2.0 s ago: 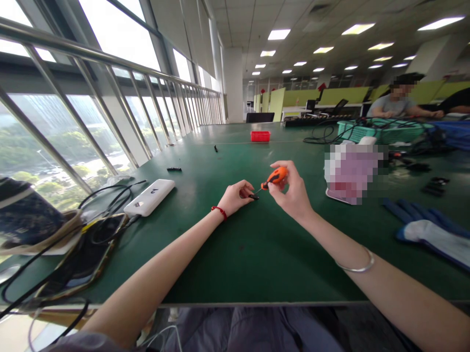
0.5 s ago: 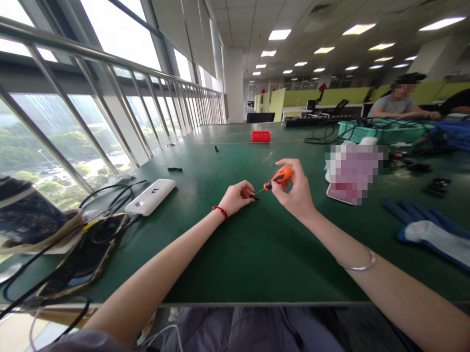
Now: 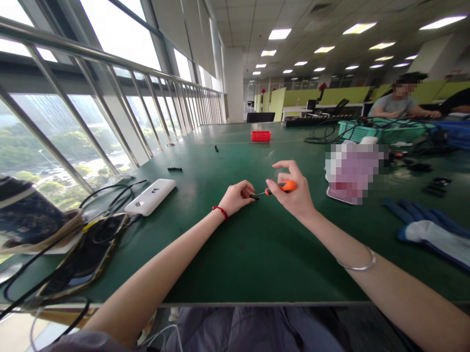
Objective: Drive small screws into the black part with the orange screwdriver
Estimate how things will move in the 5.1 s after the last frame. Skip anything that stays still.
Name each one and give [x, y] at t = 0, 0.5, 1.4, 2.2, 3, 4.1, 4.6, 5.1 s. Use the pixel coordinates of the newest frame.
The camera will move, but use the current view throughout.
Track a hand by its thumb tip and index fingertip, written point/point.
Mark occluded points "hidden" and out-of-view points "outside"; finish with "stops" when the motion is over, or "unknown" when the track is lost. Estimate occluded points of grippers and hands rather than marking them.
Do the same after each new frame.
orange and black screwdriver: [280, 189] [278, 189] [275, 183] [267, 190] [266, 195] [265, 196] [268, 192] [269, 192]
left hand: [254, 201]/[253, 193] [254, 201]/[253, 194] [254, 201]/[253, 193] [257, 194]/[252, 190] [257, 199]/[257, 199] [253, 199]/[254, 199] [256, 196]/[255, 194] [256, 195]/[262, 188]
right hand: [269, 183]/[272, 172] [267, 185]/[268, 180] [269, 187]/[269, 172] [259, 195]/[259, 190] [261, 201]/[259, 198] [259, 202]/[260, 199] [262, 196]/[259, 192] [262, 194]/[260, 194]

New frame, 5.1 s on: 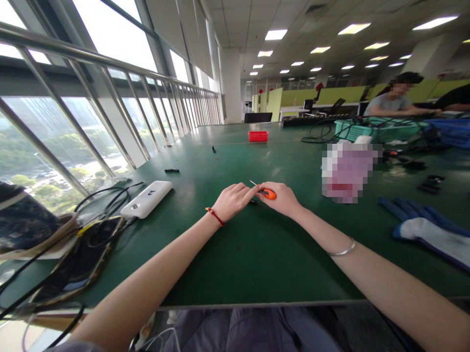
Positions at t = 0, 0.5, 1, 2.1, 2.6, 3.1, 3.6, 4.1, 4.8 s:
orange and black screwdriver: [265, 193] [266, 192] [270, 188] [269, 190] [269, 191] [273, 185] [280, 182] [275, 185] [275, 184]
small black part: [253, 200] [252, 199] [253, 204] [182, 189] [184, 187] [186, 185] [248, 199] stops
left hand: [252, 196]/[258, 189] [252, 196]/[253, 194] [251, 207]/[252, 207] [179, 180]/[175, 180] unknown
right hand: [258, 195]/[257, 194] [259, 197]/[256, 194] [263, 192]/[261, 191] [264, 195]/[262, 194] [264, 196]/[261, 195] [263, 185]/[262, 186] [276, 176]/[280, 183] [270, 181]/[274, 187] [270, 179]/[273, 181]

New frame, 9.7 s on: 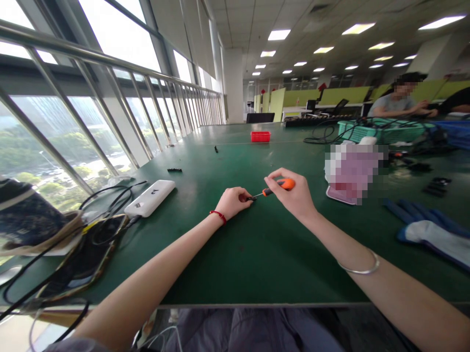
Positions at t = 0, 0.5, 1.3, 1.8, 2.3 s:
right hand: [268, 181]/[269, 182] [266, 186]/[267, 172] [280, 180]/[278, 189] [278, 178]/[282, 181] [276, 172]/[276, 174]

